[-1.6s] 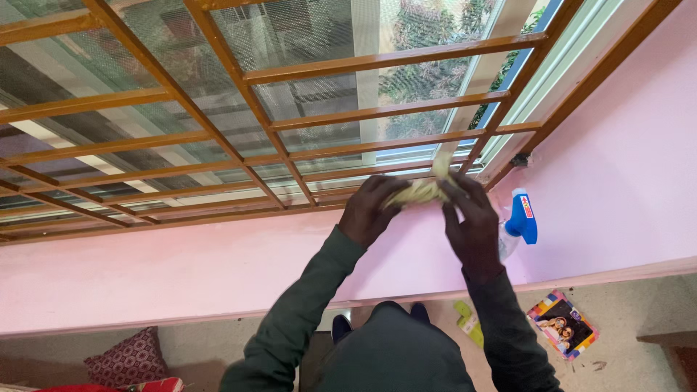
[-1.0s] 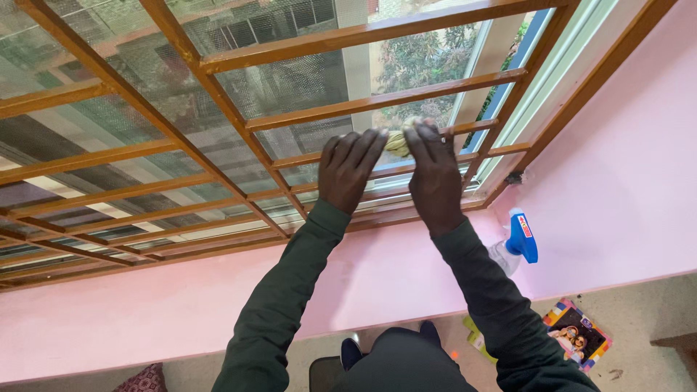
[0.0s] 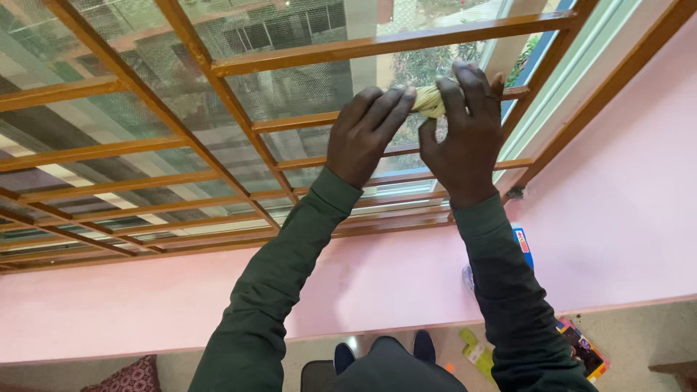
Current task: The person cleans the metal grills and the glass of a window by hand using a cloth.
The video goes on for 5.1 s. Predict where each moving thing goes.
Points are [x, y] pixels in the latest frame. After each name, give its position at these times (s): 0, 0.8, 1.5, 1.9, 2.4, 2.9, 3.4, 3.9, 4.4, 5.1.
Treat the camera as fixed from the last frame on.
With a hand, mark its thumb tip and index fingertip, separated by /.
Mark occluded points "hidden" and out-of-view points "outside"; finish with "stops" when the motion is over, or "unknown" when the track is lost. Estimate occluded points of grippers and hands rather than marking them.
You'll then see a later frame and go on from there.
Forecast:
pale yellow cloth: [428, 102] [499, 13] [283, 39] [357, 12] outside [412, 66] [396, 99] [360, 118] [398, 137] [401, 162]
left hand: [395, 119]/[406, 91] [443, 42]/[472, 0] [278, 54]/[257, 5] [328, 32]/outside outside [386, 84]/[399, 53] [369, 119]/[379, 82] [347, 131]/[357, 110] [369, 154]/[383, 125] [383, 175]/[389, 155]
right hand: [433, 116]/[440, 79] [500, 37]/[494, 1] [308, 46]/[283, 17] [398, 31]/outside outside [428, 80]/[408, 51] [381, 122]/[395, 78] [380, 133]/[366, 114] [385, 155]/[397, 125] [415, 169]/[406, 151]

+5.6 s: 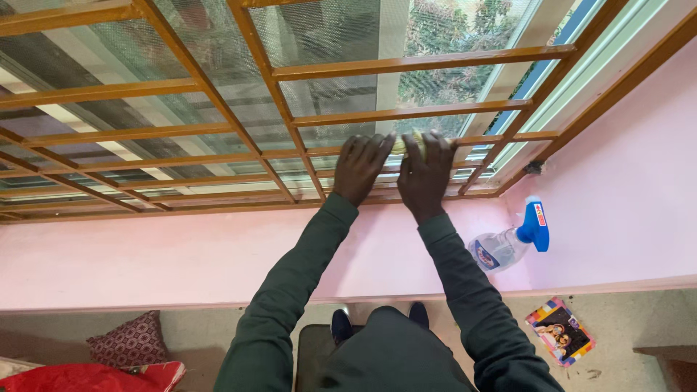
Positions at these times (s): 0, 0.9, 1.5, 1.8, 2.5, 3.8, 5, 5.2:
pale yellow cloth: [400, 146] [414, 172] [362, 197] [410, 192] [285, 227] [226, 195] [70, 167] [142, 176]
left hand: [377, 153]/[390, 131] [393, 182]/[405, 166] [343, 209]/[356, 196] [394, 199]/[403, 182] [289, 241]/[281, 214] [223, 208]/[217, 183] [67, 176]/[63, 164] [138, 185]/[137, 169]
right hand: [407, 154]/[405, 134] [423, 183]/[420, 167] [379, 200]/[367, 191] [423, 195]/[417, 182] [295, 220]/[289, 203] [238, 201]/[227, 185] [93, 182]/[55, 167] [149, 185]/[125, 173]

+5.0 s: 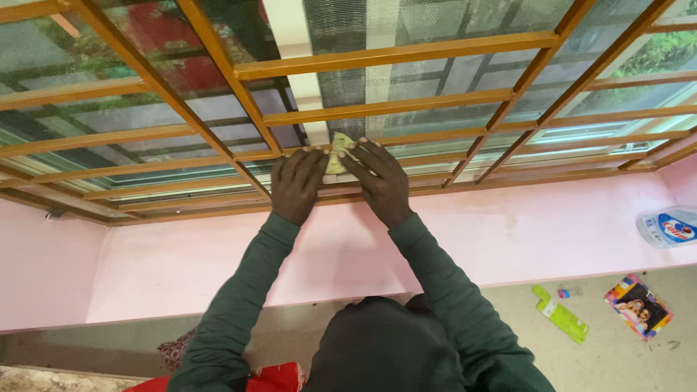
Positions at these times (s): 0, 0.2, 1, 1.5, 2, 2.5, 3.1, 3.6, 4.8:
pale yellow cloth: [338, 155] [415, 162] [341, 186] [389, 187] [371, 186] [467, 115] [383, 114] [436, 67] [374, 18]
left hand: [319, 166]/[325, 152] [389, 173]/[402, 155] [321, 190]/[330, 176] [369, 193]/[380, 178] [347, 193]/[359, 172] [430, 124]/[453, 93] [358, 111]/[372, 93] [401, 73]/[421, 45] [334, 23]/outside
right hand: [364, 171]/[341, 155] [430, 171]/[418, 158] [369, 190]/[350, 178] [410, 192]/[399, 178] [390, 189]/[379, 175] [480, 121]/[473, 94] [414, 124]/[391, 97] [465, 79]/[455, 45] [407, 13]/outside

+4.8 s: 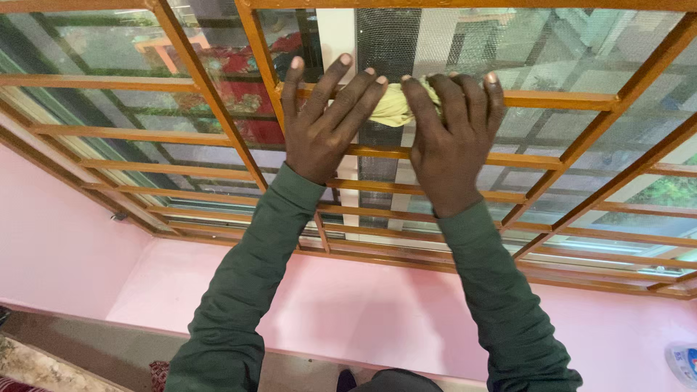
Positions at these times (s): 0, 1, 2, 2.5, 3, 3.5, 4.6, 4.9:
pale yellow cloth: [394, 106] [593, 146] [547, 195] [509, 271] [429, 292] [445, 201] [369, 183] [433, 171]
left hand: [362, 103]/[382, 82] [532, 178]/[573, 159] [497, 222]/[530, 200] [515, 287]/[485, 241] [423, 292]/[437, 283] [409, 220]/[424, 200] [336, 189]/[355, 163] [396, 177]/[422, 152]
right hand: [425, 105]/[410, 81] [627, 150]/[632, 123] [574, 207]/[579, 189] [519, 273]/[517, 248] [433, 319]/[429, 281] [464, 217]/[457, 194] [380, 199]/[384, 172] [440, 178]/[441, 160]

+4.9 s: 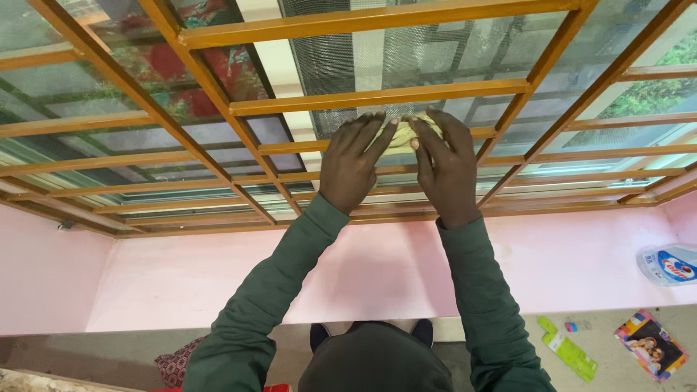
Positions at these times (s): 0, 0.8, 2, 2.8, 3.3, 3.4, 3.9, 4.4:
pale yellow cloth: [404, 134] [345, 135] [279, 112] [375, 136] [375, 165] [411, 165] [352, 174] [388, 191]
left hand: [366, 148]/[390, 116] [318, 147]/[325, 124] [267, 124]/[268, 105] [351, 149]/[361, 127] [357, 177]/[364, 162] [392, 173]/[403, 155] [332, 180]/[342, 162] [366, 201]/[378, 186]
right hand: [413, 140]/[411, 120] [347, 148]/[337, 122] [323, 137]/[285, 109] [403, 152]/[380, 126] [401, 167]/[380, 155] [431, 167]/[417, 157] [376, 179]/[358, 163] [413, 198]/[395, 188]

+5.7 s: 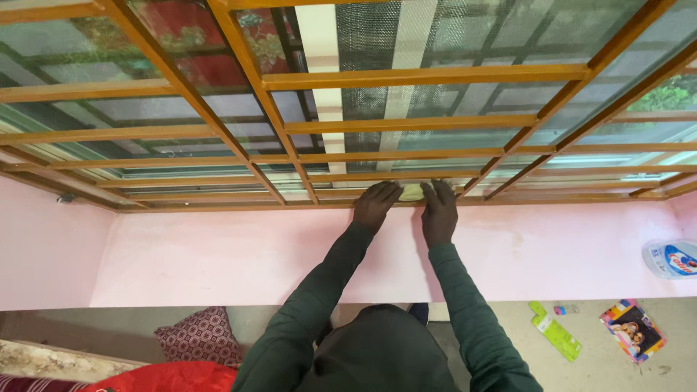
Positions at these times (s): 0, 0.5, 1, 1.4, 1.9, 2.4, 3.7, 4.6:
pale yellow cloth: [412, 193] [339, 238] [445, 160] [461, 85] [335, 87] [268, 78] [358, 249] [258, 266]
left hand: [387, 200]/[399, 188] [344, 253]/[328, 219] [433, 184]/[443, 138] [431, 97]/[453, 70] [326, 103]/[327, 77] [259, 89]/[245, 61] [355, 234]/[360, 227] [253, 273]/[261, 245]
right hand: [429, 194]/[424, 183] [351, 233]/[333, 223] [489, 166]/[467, 148] [481, 111]/[463, 75] [353, 99]/[326, 72] [284, 95]/[259, 77] [366, 238]/[360, 217] [265, 280]/[257, 256]

